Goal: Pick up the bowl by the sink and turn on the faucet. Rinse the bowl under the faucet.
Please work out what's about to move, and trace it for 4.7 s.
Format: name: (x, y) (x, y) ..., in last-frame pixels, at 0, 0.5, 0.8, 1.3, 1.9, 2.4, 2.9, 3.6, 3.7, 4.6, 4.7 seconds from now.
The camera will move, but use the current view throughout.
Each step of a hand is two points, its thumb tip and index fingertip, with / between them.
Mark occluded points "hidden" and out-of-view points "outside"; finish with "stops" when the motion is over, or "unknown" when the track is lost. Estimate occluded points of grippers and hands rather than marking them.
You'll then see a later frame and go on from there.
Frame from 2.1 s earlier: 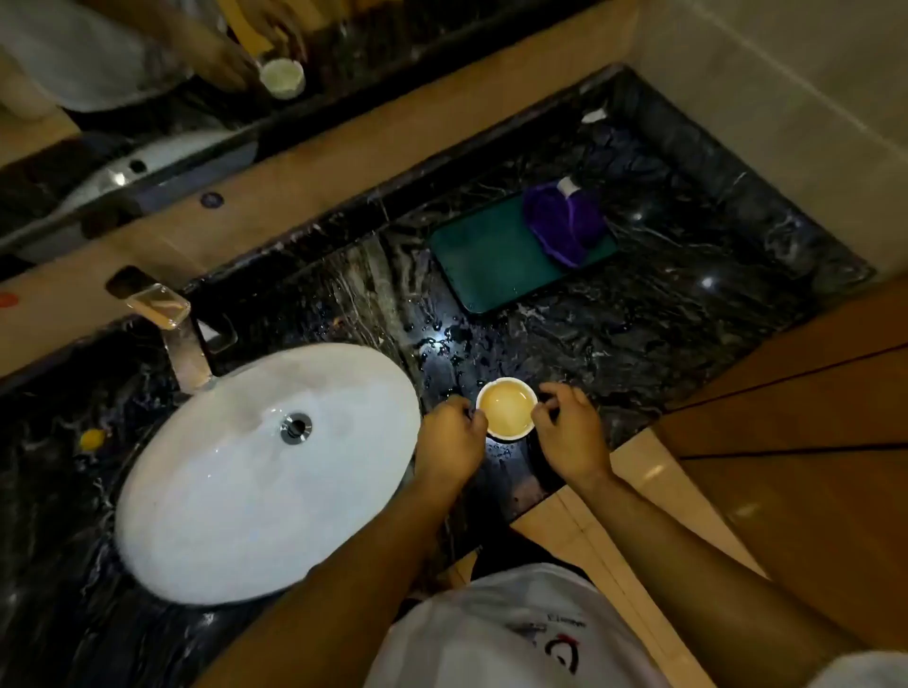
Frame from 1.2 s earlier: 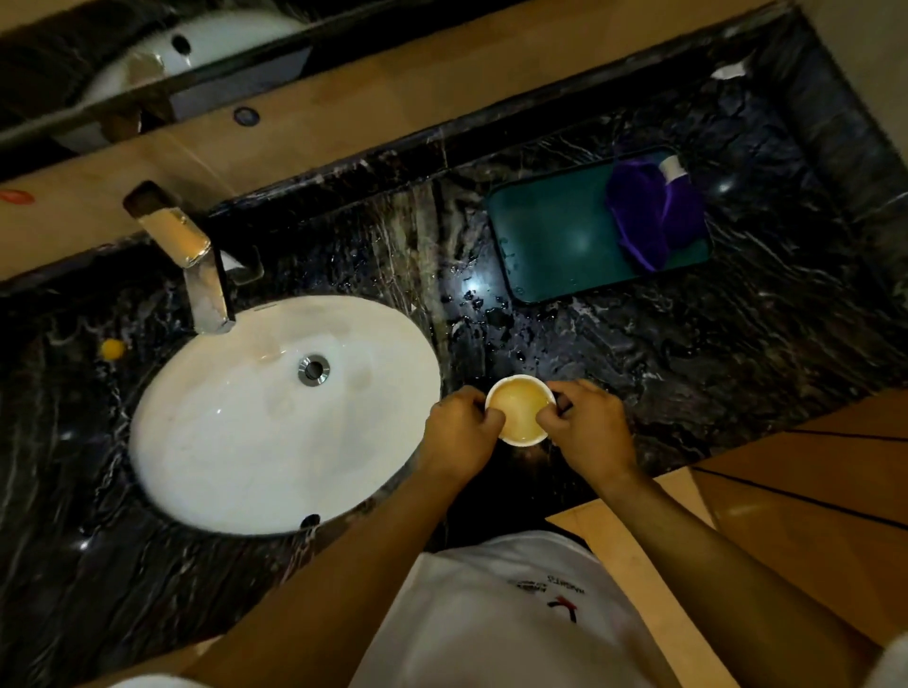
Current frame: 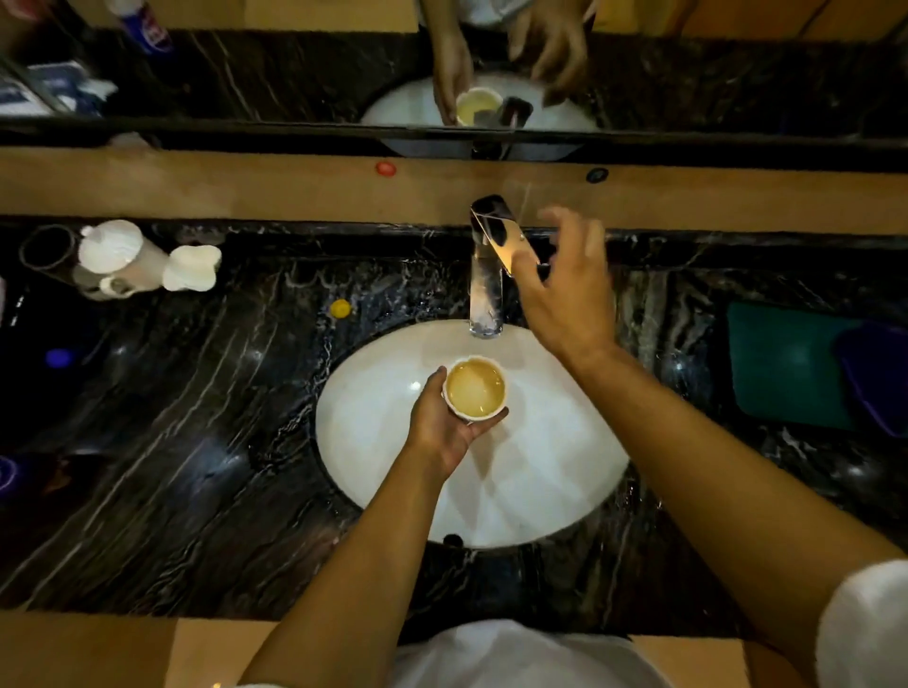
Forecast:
small white bowl: (475, 389) (473, 360) (475, 356) (475, 355) (479, 357) (476, 357) (469, 370) (471, 360) stops
chrome faucet lever: (505, 238) (493, 228) (491, 223) (489, 223) (509, 246) stops
left hand: (451, 368)/(470, 372) (450, 344)/(470, 348) (451, 339)/(472, 342) (451, 337)/(471, 341) (473, 344)/(481, 338) (476, 371)/(470, 335) (457, 358)/(464, 343) (460, 344)/(465, 335) (471, 345)/(469, 338) (467, 357)/(468, 336) (468, 361)/(462, 336)
right hand: (516, 251)/(533, 216) (484, 245)/(496, 199) (487, 238)/(495, 195) (485, 238)/(492, 195) (484, 361)/(493, 339) (498, 351)/(490, 342) (486, 352)/(496, 363) (490, 344)/(496, 364) (486, 341)/(494, 358) (487, 344)/(492, 353) (489, 346)/(490, 352)

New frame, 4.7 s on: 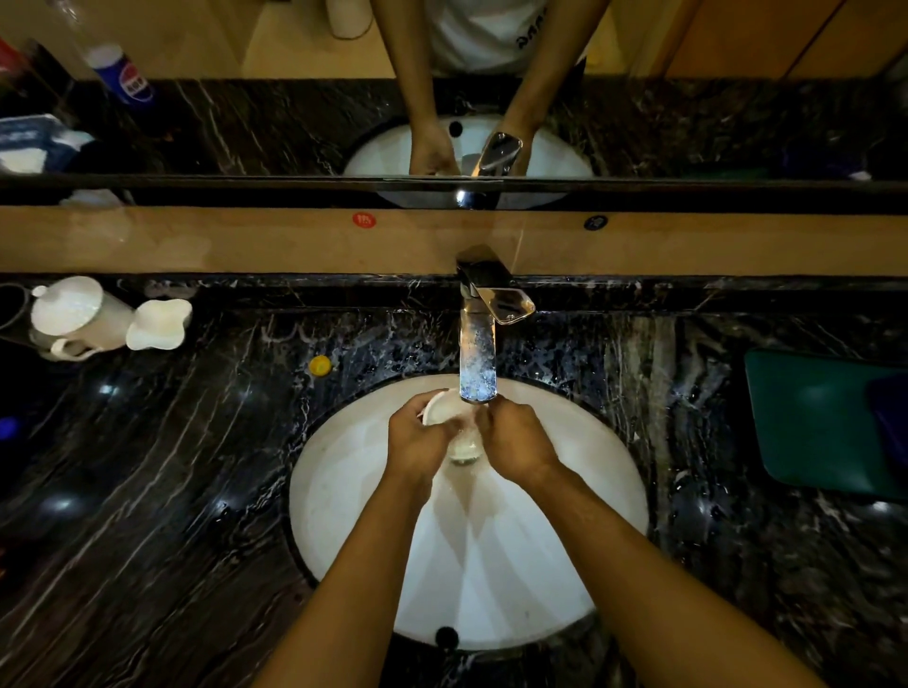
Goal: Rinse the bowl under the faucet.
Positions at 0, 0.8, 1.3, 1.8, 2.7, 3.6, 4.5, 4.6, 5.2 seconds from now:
right hand: (483, 406)/(484, 411) (478, 424)/(474, 398) (476, 418)/(477, 408) (482, 408)/(487, 424) (476, 408)/(489, 419) (478, 421)/(474, 417) (480, 407)/(481, 403) (483, 415)/(475, 402) (487, 404)/(493, 399)

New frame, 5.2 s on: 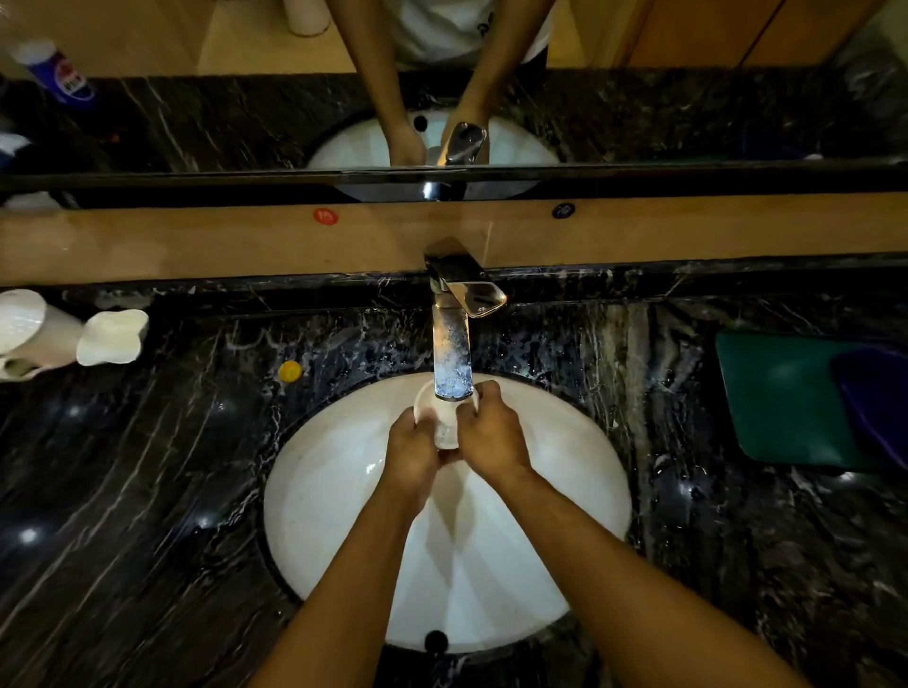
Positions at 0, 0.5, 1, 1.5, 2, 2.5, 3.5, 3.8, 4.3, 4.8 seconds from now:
small white bowl: (444, 414) (429, 419) (449, 443) (434, 425) (437, 423) (434, 445) (446, 447) (450, 437) (459, 428) (458, 432)
left hand: (431, 418)/(444, 401) (412, 410)/(425, 390) (419, 427)/(440, 413) (413, 412)/(423, 400) (430, 416)/(433, 398) (418, 429)/(429, 409) (450, 447)/(456, 437) (450, 438)/(457, 433) (455, 444)/(461, 435) (450, 430)/(456, 449)
right hand: (465, 401)/(471, 395) (448, 415)/(447, 402) (448, 409)/(476, 428) (455, 439)/(451, 419) (445, 420)/(454, 421) (447, 415)/(442, 409) (455, 402)/(455, 441) (450, 399)/(453, 419) (451, 395)/(440, 411) (456, 406)/(454, 415)

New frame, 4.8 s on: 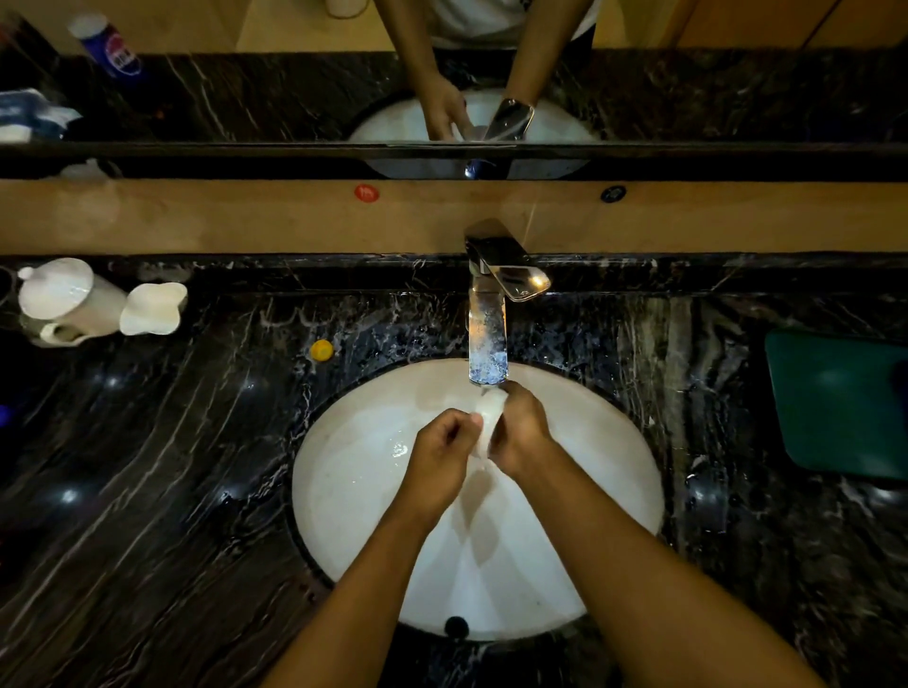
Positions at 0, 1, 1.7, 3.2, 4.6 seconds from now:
small white bowl: (488, 420) (464, 412) (460, 415) (471, 408) (467, 402)
left hand: (481, 417)/(486, 437) (456, 379)/(475, 385) (446, 392)/(469, 393) (455, 366)/(463, 387) (461, 400)/(459, 374)
right hand: (486, 394)/(484, 403) (465, 399)/(455, 383) (466, 395)/(456, 393) (485, 383)/(461, 383) (486, 389)/(481, 382)

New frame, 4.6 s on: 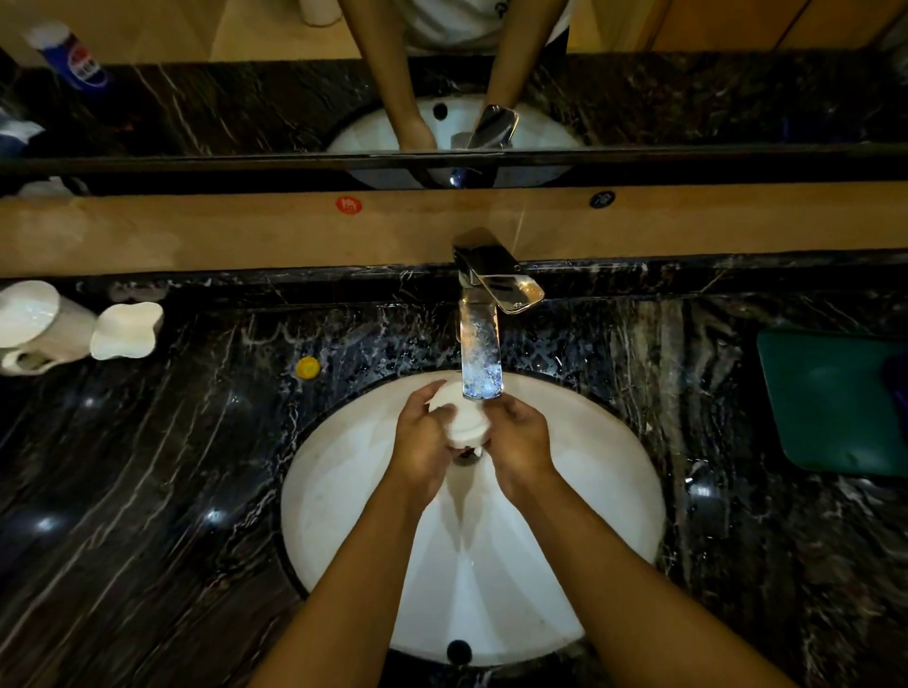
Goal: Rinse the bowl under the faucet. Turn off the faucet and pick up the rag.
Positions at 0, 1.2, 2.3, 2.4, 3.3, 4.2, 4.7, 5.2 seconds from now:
small white bowl: (461, 416) (458, 424) (474, 413) (479, 415) (452, 435) (466, 417) (454, 428) (458, 473)
left hand: (454, 413)/(451, 387) (454, 381)/(483, 392) (459, 393)/(479, 392) (460, 399)/(480, 395) (431, 423)/(434, 413) (458, 425)/(459, 407) (444, 438)/(441, 410) (448, 466)/(452, 437)
right hand: (480, 402)/(475, 394) (457, 410)/(443, 398) (489, 412)/(490, 399) (495, 411)/(495, 396) (462, 410)/(464, 443) (515, 279)/(503, 319) (556, 354)/(528, 383) (481, 461)/(479, 455)

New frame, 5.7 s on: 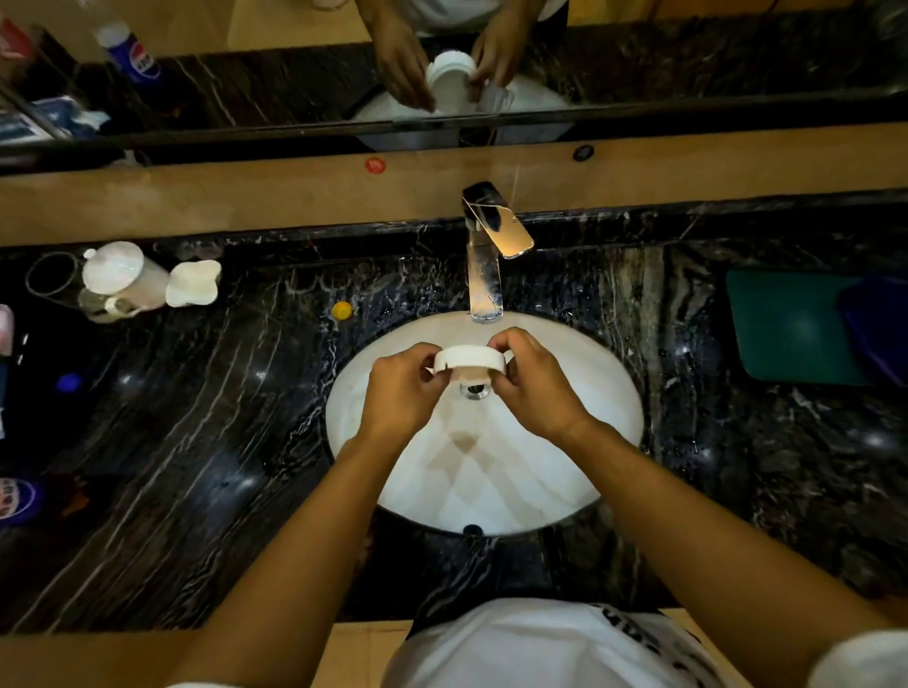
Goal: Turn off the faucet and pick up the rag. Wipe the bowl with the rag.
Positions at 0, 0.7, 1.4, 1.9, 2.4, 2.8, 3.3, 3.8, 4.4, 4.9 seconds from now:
small white bowl: (470, 360) (464, 356) (509, 389) (603, 422) (711, 405) (724, 396) (644, 408) (562, 448) (556, 433) (532, 451)
purple rag: (874, 326) (874, 326) (874, 326) (874, 326) (878, 321) (814, 308) (664, 413) (568, 428) (570, 451) (539, 415)
left hand: (444, 368)/(443, 354) (433, 365)/(431, 342) (483, 381)/(477, 371) (593, 424)/(599, 404) (705, 407)/(707, 386) (717, 396)/(719, 373) (637, 434)/(643, 390) (549, 388)/(575, 398) (564, 388)/(589, 407) (547, 377)/(572, 400)
right hand: (495, 373)/(492, 355) (493, 369)/(490, 351) (539, 397)/(550, 385) (633, 419)/(637, 423) (872, 317)/(902, 297) (864, 326)/(888, 290) (705, 403)/(713, 379) (581, 414)/(594, 442) (575, 467)/(586, 463) (558, 421)/(561, 403)

